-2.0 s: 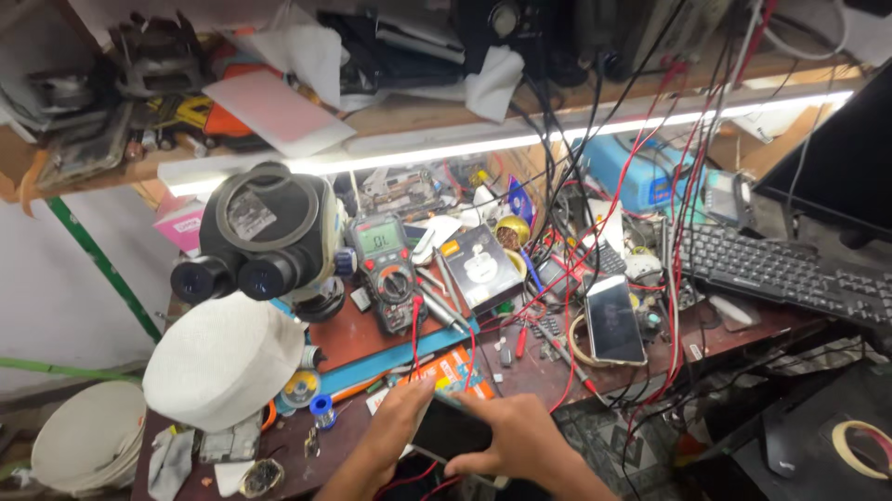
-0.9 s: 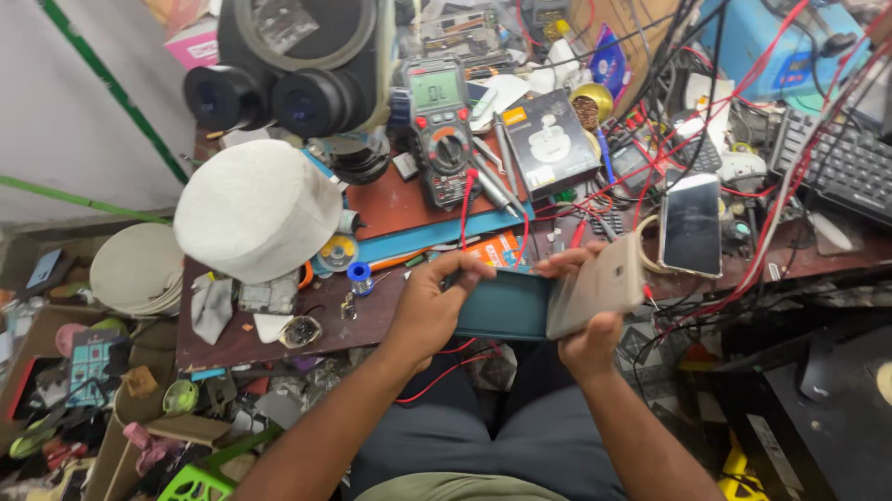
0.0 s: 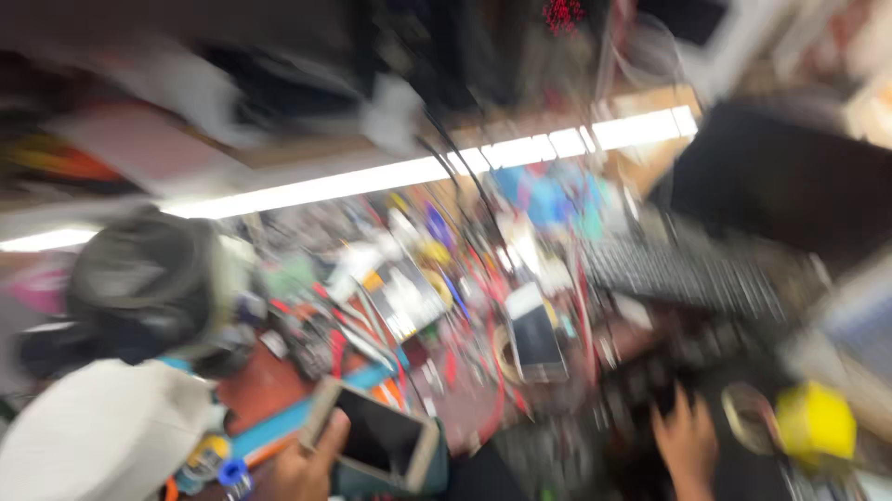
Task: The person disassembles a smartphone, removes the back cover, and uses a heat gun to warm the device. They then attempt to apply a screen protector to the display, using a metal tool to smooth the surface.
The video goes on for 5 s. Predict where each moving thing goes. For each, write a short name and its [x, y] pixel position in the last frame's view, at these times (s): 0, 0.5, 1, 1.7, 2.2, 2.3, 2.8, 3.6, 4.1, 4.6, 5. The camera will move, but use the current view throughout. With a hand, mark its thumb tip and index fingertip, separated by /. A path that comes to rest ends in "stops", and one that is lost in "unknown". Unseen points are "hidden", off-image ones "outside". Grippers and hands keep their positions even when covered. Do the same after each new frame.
gold smartphone: [371, 434] [372, 424] [372, 425] [405, 455] [451, 378] [483, 363] [493, 368] [398, 448] [363, 434] [389, 450] [381, 443]
dark teal phone case: [397, 473] [392, 462] [390, 462] [394, 497] [363, 472] [320, 471] [71, 431] [105, 427] stops
left hand: [354, 418]/[345, 395] [350, 395]/[353, 383] [351, 399]/[356, 385] [389, 435]/[394, 423] [330, 450]/[332, 405] [269, 456]/[287, 406] [2, 460]/outside [377, 433]/[379, 411] [347, 431]/[303, 390] [372, 434]/[357, 396] [391, 473]/[319, 387]
right hand: [636, 370]/[673, 332] [654, 374]/[689, 342] [661, 386]/[698, 362] [416, 498]/[408, 393] [459, 380]/[429, 362] [501, 360]/[459, 344] [520, 361]/[471, 348] [396, 427]/[386, 412] [383, 468]/[377, 426] [392, 486]/[389, 447] [395, 444]/[369, 454]

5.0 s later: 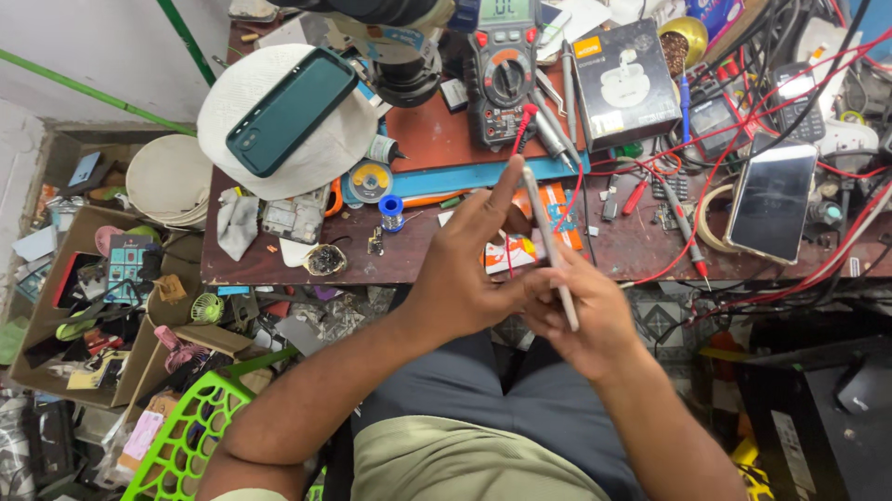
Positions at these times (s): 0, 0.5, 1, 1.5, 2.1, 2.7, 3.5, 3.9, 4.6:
gold smartphone: [549, 248] [516, 222] [535, 244] [466, 178] [507, 204] [548, 243] [545, 249] stops
grey test probe with red lead: [683, 227] [683, 227] [683, 227] [675, 210] [693, 216] [666, 211] [665, 206] [662, 208] [660, 231]
left hand: [556, 283]/[509, 157] [515, 229]/[506, 162] [529, 261]/[522, 229] [462, 179]/[440, 158] [502, 217]/[493, 188] [525, 253]/[532, 231] [521, 253]/[534, 237] [523, 254]/[536, 238] [515, 253]/[531, 242]
right hand: [556, 254]/[526, 252] [540, 256]/[533, 216] [586, 240]/[597, 208] [660, 229]/[685, 217] [693, 197]/[693, 181] [610, 221]/[644, 197] [617, 223]/[651, 200] [617, 225]/[651, 202] [605, 244]/[628, 224]

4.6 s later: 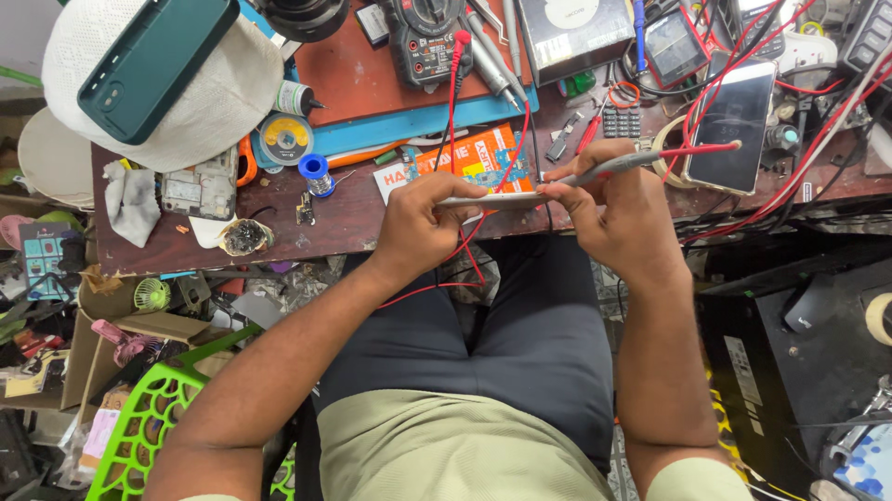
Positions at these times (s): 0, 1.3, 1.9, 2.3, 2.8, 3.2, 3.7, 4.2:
grey test probe with red lead: [619, 164] [583, 172] [617, 108] stops
right hand: [560, 185]/[584, 160] [518, 186]/[549, 167] [608, 129]/[649, 91] [529, 201]/[512, 162] [535, 202]/[525, 194] [551, 185]/[564, 163] [528, 192]/[559, 169] [577, 227]/[589, 293]

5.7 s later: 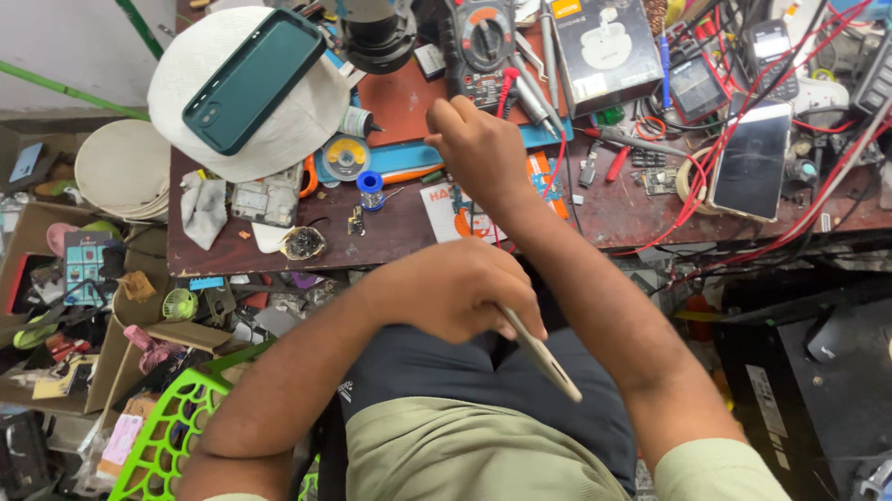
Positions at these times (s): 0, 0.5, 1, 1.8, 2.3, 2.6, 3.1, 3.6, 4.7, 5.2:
gold smartphone: [538, 351] [542, 213] [553, 207] [559, 221] [566, 232] [579, 245] [591, 225] [588, 215] [537, 241] [488, 216]
left hand: [504, 339]/[536, 337] [525, 224]/[526, 202] [520, 204]/[517, 194] [509, 237]/[507, 221] [521, 248]/[532, 230] [525, 262]/[537, 241] [481, 206]/[485, 199] [445, 152]/[446, 140] [512, 176]/[538, 165] [460, 163]/[473, 170]
right hand: [421, 140]/[439, 125] [579, 232]/[591, 190] [558, 209]/[577, 175] [551, 221]/[569, 202] [582, 245]/[607, 230] [591, 264]/[617, 254] [579, 241]/[633, 234] [595, 229]/[630, 219] [560, 289]/[563, 276] [495, 283]/[493, 257]

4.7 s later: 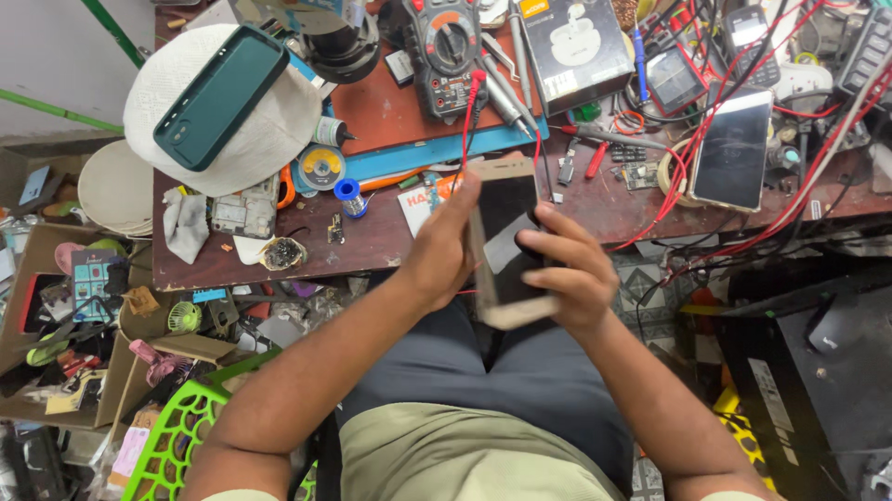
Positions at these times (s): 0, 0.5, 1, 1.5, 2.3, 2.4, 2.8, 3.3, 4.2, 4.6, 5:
gold smartphone: [509, 242] [462, 219] [543, 191] [472, 220] [426, 157] [417, 163] [422, 183] [419, 187] [421, 168] [423, 187] [442, 206]
digital multimeter: [449, 45] [449, 45] [449, 45] [449, 45] [441, 16] [440, 15] [449, 26] [441, 39] stops
black screen protector packet: hidden hidden hidden hidden hidden hidden hidden hidden outside [611, 90] [623, 125]
left hand: [479, 179]/[508, 166] [427, 169]/[445, 175] [477, 187]/[489, 181] [433, 151]/[444, 159] [443, 34]/[437, 39] [444, 42]/[439, 50] [450, 80]/[431, 65] [440, 90]/[423, 74] [445, 64]/[430, 59] [437, 76]/[410, 71] [396, 126]/[423, 145]
right hand: [533, 289]/[536, 276] [474, 285]/[472, 260] [598, 188]/[601, 173] [531, 231]/[525, 209] [453, 9]/outside [451, 14]/outside outside outside outside [615, 92]/[616, 63] [588, 171]/[587, 149]

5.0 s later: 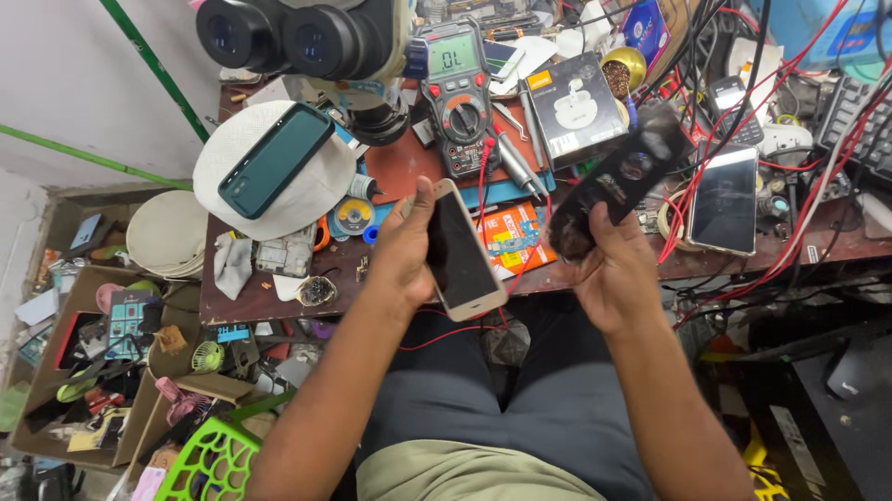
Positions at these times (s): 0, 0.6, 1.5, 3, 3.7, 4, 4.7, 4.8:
gold smartphone: [459, 250] [470, 296] [548, 364] [478, 282] [484, 280] [488, 285] [482, 325] [487, 333]
black screen protector packet: [619, 181] [652, 256] [699, 194] [677, 262] [665, 292] [671, 284] [666, 384] [669, 355]
left hand: [420, 182]/[442, 198] [418, 203]/[444, 239] [565, 366]/[571, 337] [478, 234]/[485, 236] [504, 257]/[498, 251] [506, 264]/[500, 257] [447, 292]/[471, 302] [443, 285]/[471, 306]
right hand: [589, 221]/[589, 201] [551, 283]/[530, 273] [608, 225]/[584, 212] [541, 304]/[548, 288] [533, 302]/[548, 287] [536, 304]/[555, 285] [539, 374]/[548, 347] [555, 381]/[557, 350]

